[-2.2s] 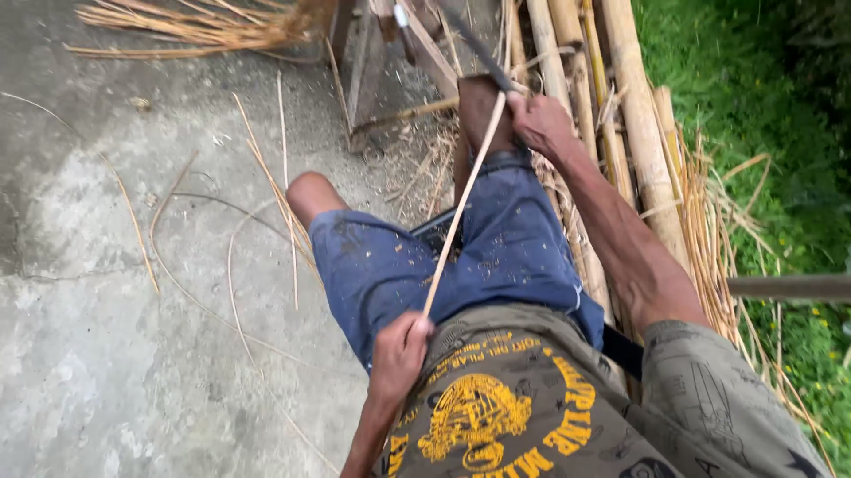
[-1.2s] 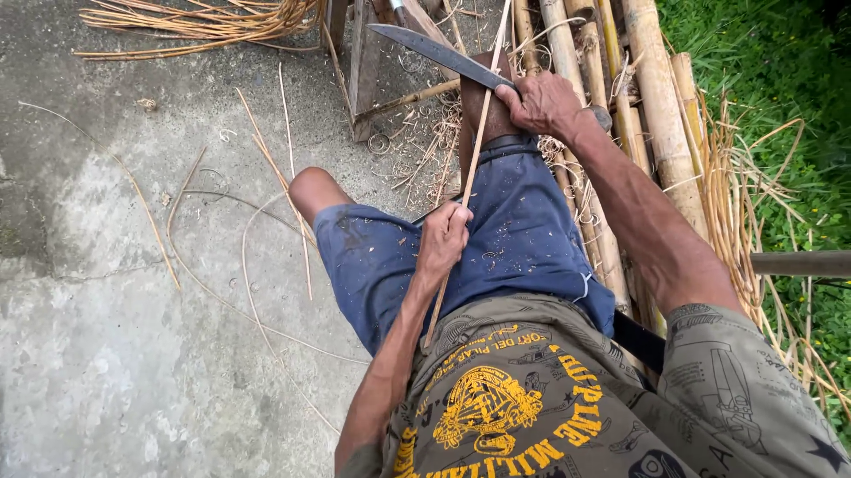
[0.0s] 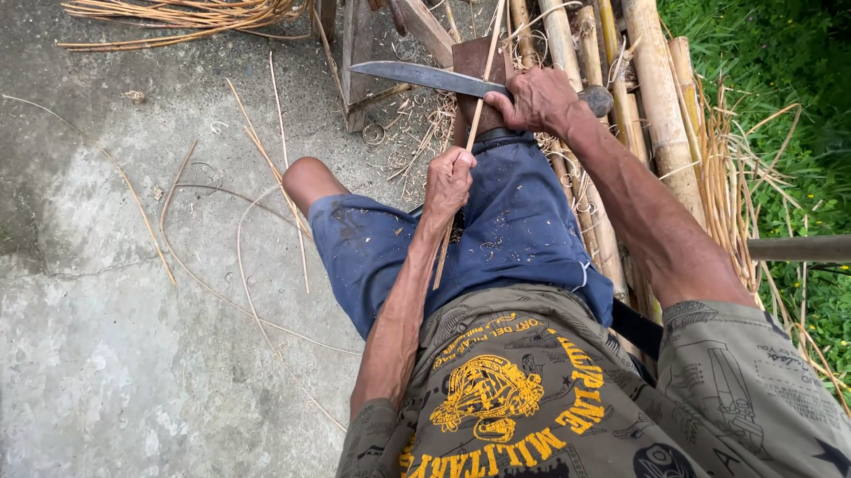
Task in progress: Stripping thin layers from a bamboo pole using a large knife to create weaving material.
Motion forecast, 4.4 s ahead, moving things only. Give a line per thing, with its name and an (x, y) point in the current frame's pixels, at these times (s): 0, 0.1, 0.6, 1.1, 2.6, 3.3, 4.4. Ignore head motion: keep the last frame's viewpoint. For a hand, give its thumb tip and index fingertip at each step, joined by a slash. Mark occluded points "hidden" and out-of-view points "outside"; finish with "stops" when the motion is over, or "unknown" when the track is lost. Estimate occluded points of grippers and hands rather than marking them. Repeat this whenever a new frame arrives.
large knife: (476, 86) (477, 85) (476, 80) (480, 62) (547, 58) (485, 64) (475, 84)
thin bamboo strip: (472, 135) (471, 138) (468, 156) (462, 183) (462, 105) (470, 121) (475, 117)
left hand: (470, 153)/(475, 168) (469, 157)/(474, 171) (461, 195)/(468, 210) (444, 249)/(451, 264) (460, 122)/(469, 132) (462, 148)/(471, 161) (470, 136)/(477, 147)
right hand: (488, 96)/(526, 106) (486, 98)/(527, 109) (486, 95)/(523, 104) (494, 80)/(526, 103) (555, 69)/(548, 113) (499, 77)/(526, 98) (486, 98)/(522, 106)

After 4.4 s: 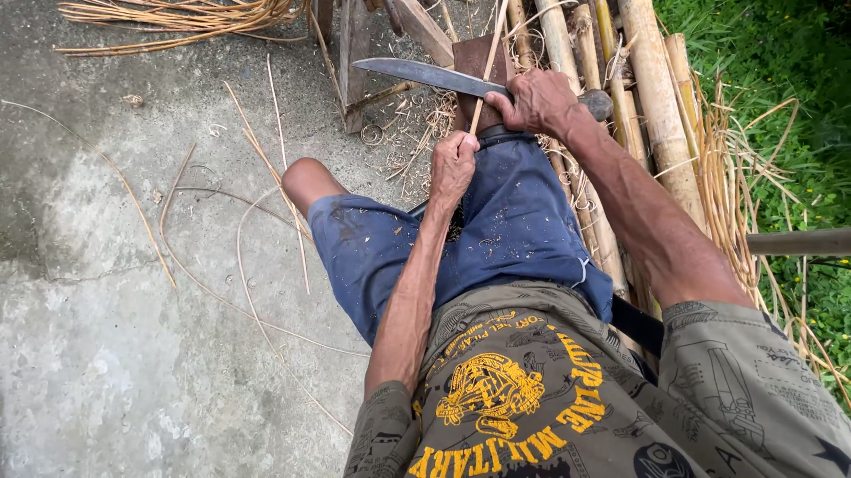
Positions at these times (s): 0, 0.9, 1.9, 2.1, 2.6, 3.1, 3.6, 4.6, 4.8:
large knife: (476, 86) (485, 41) (481, 83) (481, 80) (481, 64) (551, 50) (507, 74) (495, 58) (497, 56)
thin bamboo strip: (476, 119) (470, 145) (480, 129) (475, 141) (469, 180) (473, 152) (466, 143) (465, 134) (463, 124)
left hand: (471, 138)/(478, 149) (451, 214)/(455, 223) (473, 159)/(478, 167) (466, 179)/(469, 185) (442, 279)/(446, 286) (448, 272)/(451, 270) (447, 266)/(448, 260) (468, 170)/(467, 150) (477, 145)/(484, 111)
right hand: (487, 100)/(523, 107) (496, 63)/(520, 89) (488, 96)/(530, 110) (489, 95)/(529, 107) (501, 76)/(511, 93) (555, 36)/(542, 87) (479, 10)/(491, 33) outside/(495, 3) outside/(488, 1)

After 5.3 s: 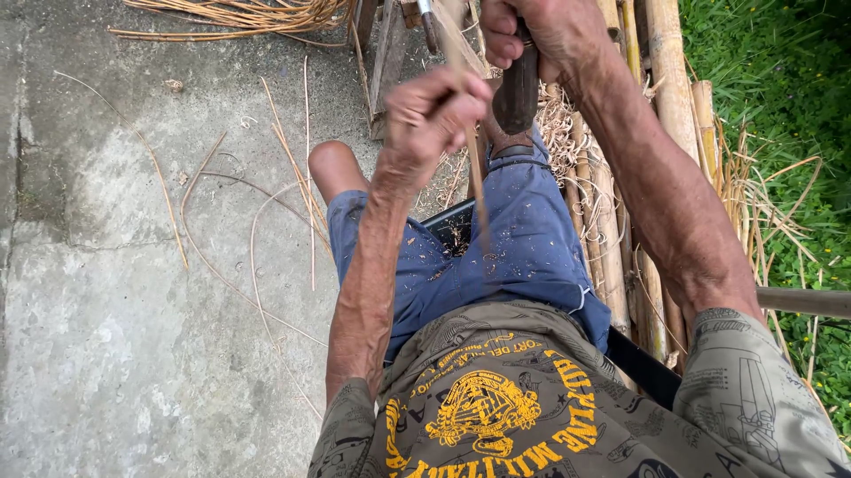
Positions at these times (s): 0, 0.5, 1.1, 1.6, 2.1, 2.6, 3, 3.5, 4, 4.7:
large knife: (519, 73) (571, 89) (528, 87) (520, 97) (518, 94) (516, 102) (513, 100) (516, 93) (514, 94) (529, 70)
thin bamboo strip: (468, 119) (459, 141) (453, 156) (471, 160) (505, 134) (510, 132) (503, 144) (495, 171) (487, 186) (479, 215)
left hand: (471, 98)/(480, 96) (59, 266)/(69, 253) (460, 150)/(458, 139) (458, 180)/(450, 164) (508, 133)/(510, 145) (512, 129)/(506, 141) (504, 146)/(506, 159) (485, 201)/(487, 216) (470, 230)/(470, 244) (434, 315)/(434, 325)
right hand: outside/(513, 26) outside/(559, 21) (551, 110)/(555, 135) (535, 119)/(561, 140) (529, 105)/(558, 127) (525, 115)/(561, 128) (519, 112)/(556, 122) (522, 99)/(553, 116) (520, 109)/(555, 128) (541, 97)/(562, 120)

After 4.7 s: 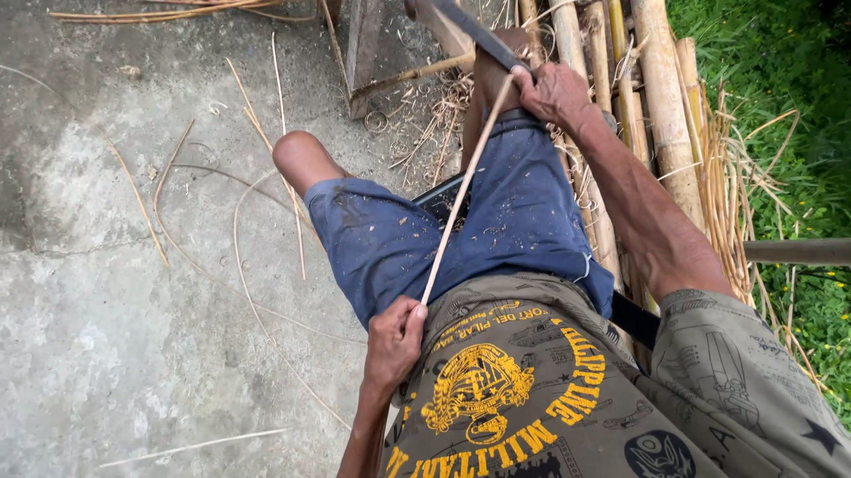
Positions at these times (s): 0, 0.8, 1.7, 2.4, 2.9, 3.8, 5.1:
large knife: (500, 50) (491, 80) (492, 87) (484, 94) (514, 53) (491, 83) (522, 58)
thin bamboo strip: (459, 202) (476, 158) (473, 167) (466, 186) (448, 203) (472, 186) (440, 187)
left hand: (421, 307)/(422, 316) (488, 143)/(488, 156) (470, 176)/(469, 183) (452, 228)/(454, 235) (431, 270)/(432, 278) (468, 207)/(471, 220) (416, 280)/(418, 285)
right hand: (514, 77)/(537, 101) (503, 92)/(543, 106) (504, 99)/(538, 111) (497, 105)/(530, 115) (524, 89)/(543, 117) (505, 94)/(535, 109) (543, 80)/(552, 118)

